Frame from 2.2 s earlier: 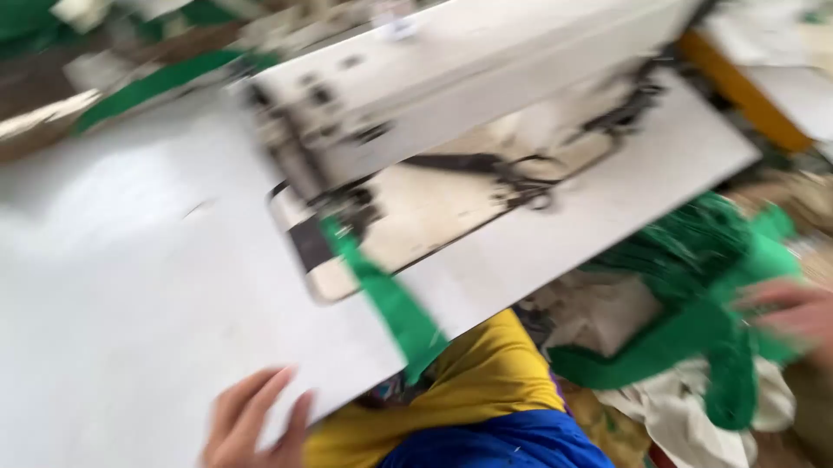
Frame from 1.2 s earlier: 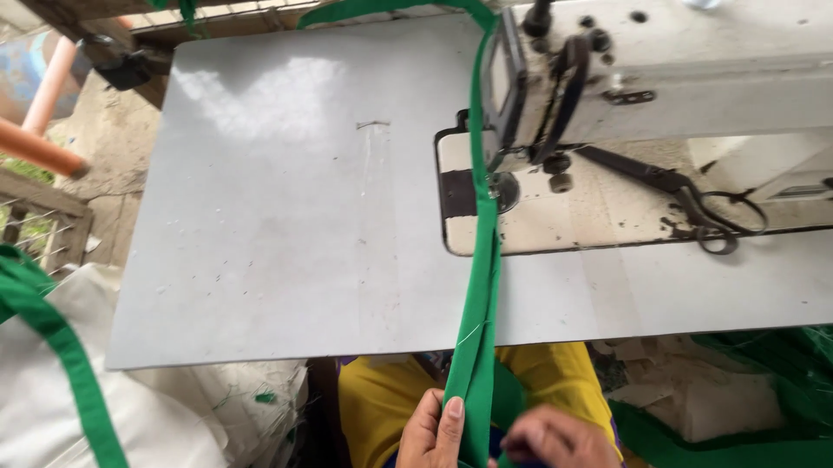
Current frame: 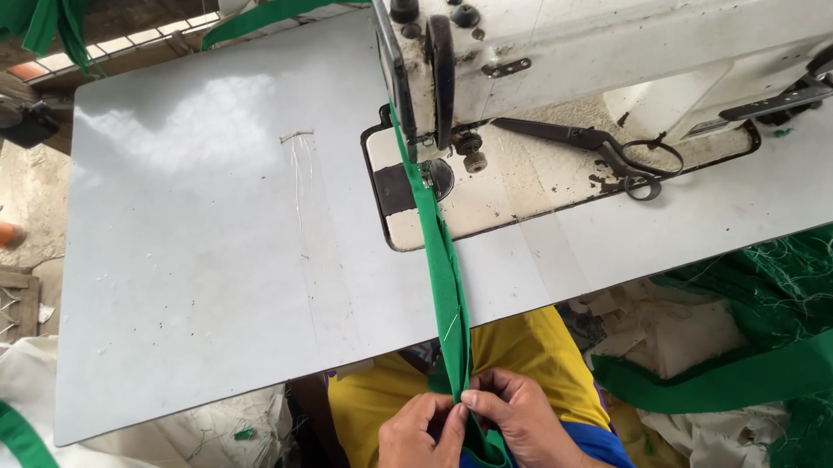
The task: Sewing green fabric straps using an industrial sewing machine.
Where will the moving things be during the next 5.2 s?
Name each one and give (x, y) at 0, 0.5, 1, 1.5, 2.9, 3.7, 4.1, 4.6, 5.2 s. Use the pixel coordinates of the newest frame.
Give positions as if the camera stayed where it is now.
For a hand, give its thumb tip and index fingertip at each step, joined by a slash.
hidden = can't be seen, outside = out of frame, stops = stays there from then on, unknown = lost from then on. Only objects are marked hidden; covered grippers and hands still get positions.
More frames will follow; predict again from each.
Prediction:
long green fabric strap: (442, 266) (439, 278) (437, 281) (437, 273) (445, 276) (448, 248) (442, 203) (440, 200) (445, 217)
left hand: (464, 405)/(456, 410) (444, 414)/(432, 444) (441, 418)/(432, 445) (460, 417)/(456, 424) (474, 407)/(468, 425) (421, 283)/(448, 278) (454, 264)/(426, 288) (452, 274)/(431, 287) (444, 272)/(431, 292)
right hand: (463, 393)/(470, 399) (458, 403)/(479, 410) (461, 410)/(474, 417) (468, 421)/(462, 414) (481, 412)/(495, 433) (495, 428)/(473, 412) (486, 402)/(488, 388) (492, 414)/(501, 411) (489, 419)/(510, 410)

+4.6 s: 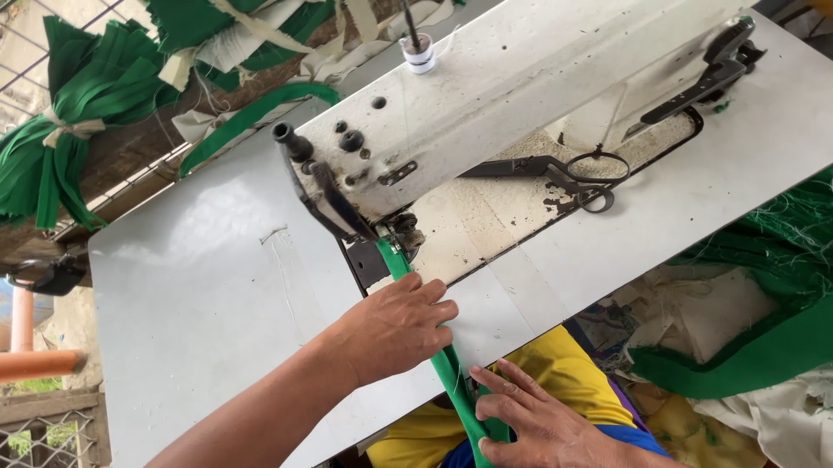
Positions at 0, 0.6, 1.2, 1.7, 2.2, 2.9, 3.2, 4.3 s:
long green fabric strap: (398, 264) (408, 277) (403, 274) (404, 275) (404, 276) (413, 292) (409, 282) (401, 275)
left hand: (429, 326)/(411, 346) (420, 328)/(409, 353) (416, 330)/(417, 354) (428, 343)/(432, 355) (424, 344)/(435, 353) (426, 344)/(420, 366) (427, 336)/(417, 368) (434, 352)/(431, 360)
right hand: (482, 464)/(496, 455) (488, 465)/(511, 449) (486, 445)/(475, 431) (501, 465)/(477, 433) outside/(483, 449) (483, 457)/(499, 453) (485, 453)/(487, 446) (478, 439)/(487, 450)

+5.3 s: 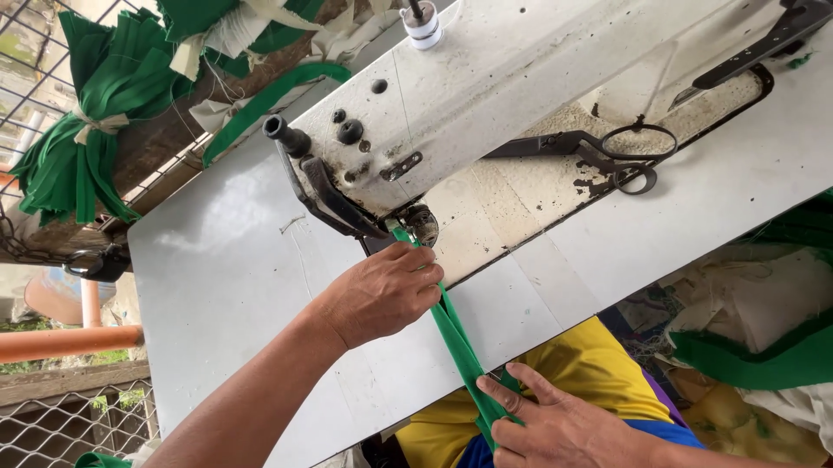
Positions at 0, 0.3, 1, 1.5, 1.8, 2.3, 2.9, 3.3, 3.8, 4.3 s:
long green fabric strap: (449, 322) (451, 325) (452, 323) (447, 311) (448, 316) (442, 313) (439, 297) (440, 296) (428, 284) (427, 278)
left hand: (427, 275)/(415, 298) (425, 270)/(410, 301) (442, 282)/(427, 294) (440, 295)/(427, 275) (445, 307)/(437, 281) (436, 301)/(432, 275) (445, 309)/(423, 274) (453, 324)/(440, 295) (437, 302)/(425, 270) (450, 324)/(431, 293)
right hand: (506, 462)/(521, 458) (498, 464)/(522, 457) (506, 466)/(522, 461) (496, 460)/(524, 465) (505, 445)/(535, 458) (498, 432)/(511, 443) (510, 412)/(514, 430) (503, 415)/(509, 423) (477, 388)/(488, 393) (486, 401)/(477, 388)

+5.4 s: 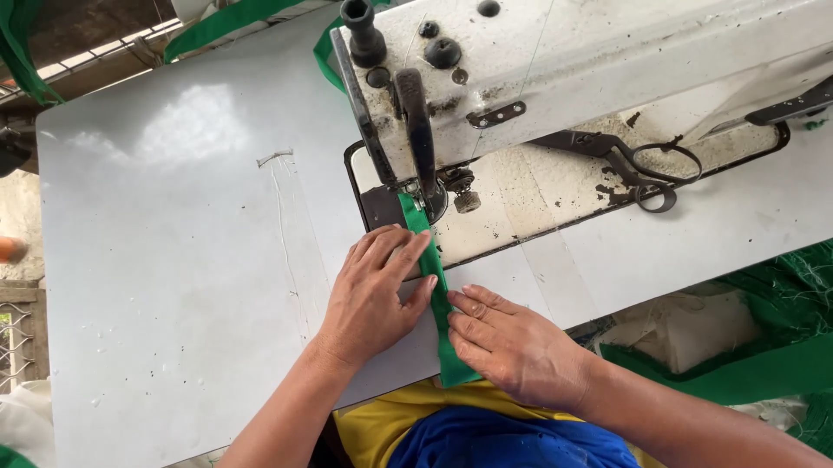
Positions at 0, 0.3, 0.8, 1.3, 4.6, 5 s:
long green fabric strap: (419, 224) (419, 227) (417, 218) (422, 220) (443, 269) (440, 264)
left hand: (430, 273)/(428, 234) (448, 292)/(433, 266) (435, 262)/(424, 239) (430, 256)/(431, 246) unknown
right hand: (463, 344)/(452, 335) (471, 341)/(454, 328) (453, 299)/(440, 292) (451, 268)/(440, 263) (517, 405)/(510, 392) unknown

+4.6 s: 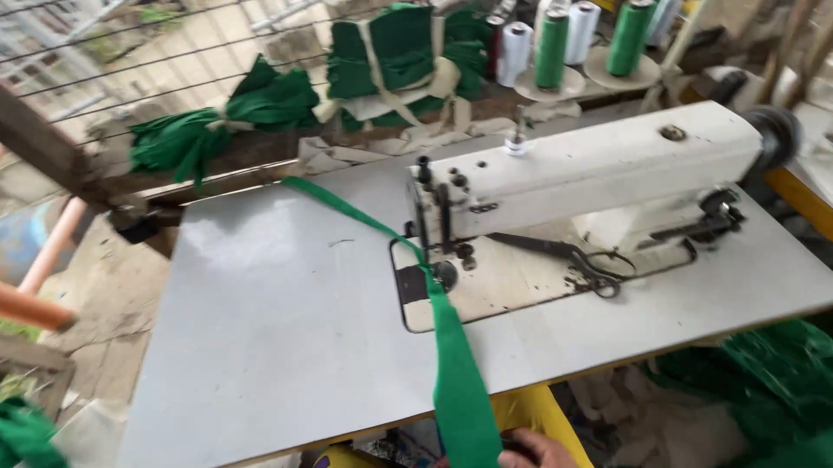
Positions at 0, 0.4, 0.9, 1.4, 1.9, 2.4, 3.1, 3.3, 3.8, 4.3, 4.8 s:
long green fabric strap: (445, 319) (443, 314) (443, 314) (486, 352) (446, 340) (442, 351) (444, 359) stops

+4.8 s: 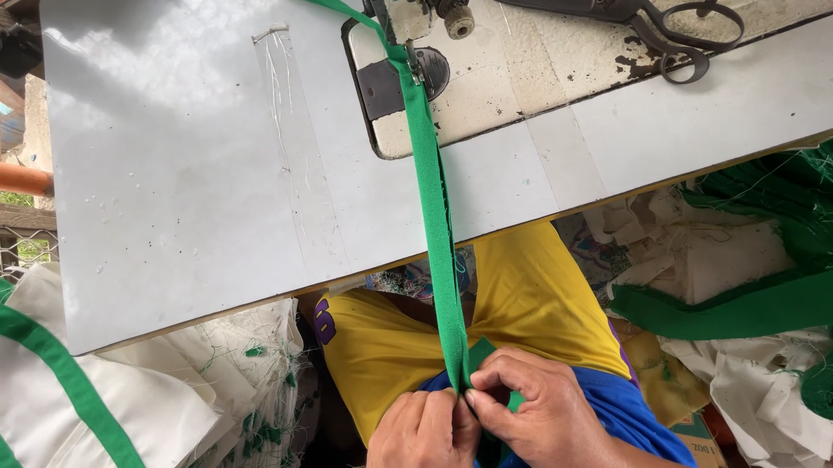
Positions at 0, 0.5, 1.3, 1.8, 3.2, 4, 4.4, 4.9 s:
long green fabric strap: (433, 208) (430, 210) (430, 209) (426, 208) (426, 202) (421, 176) (421, 178) (420, 170)
left hand: (453, 387)/(449, 416) (450, 393)/(447, 397) (456, 395)/(456, 392) (468, 399)/(455, 393) (462, 282)/(468, 279) (522, 238)/(494, 251) (486, 243)/(470, 260) (466, 260)/(457, 269)
right hand: (470, 390)/(480, 395) (466, 394)/(472, 396) (473, 395)/(480, 398) (468, 401)/(475, 402) (501, 364)/(510, 363) (508, 377)/(515, 379) (528, 374)/(536, 376) (517, 363)/(523, 363)

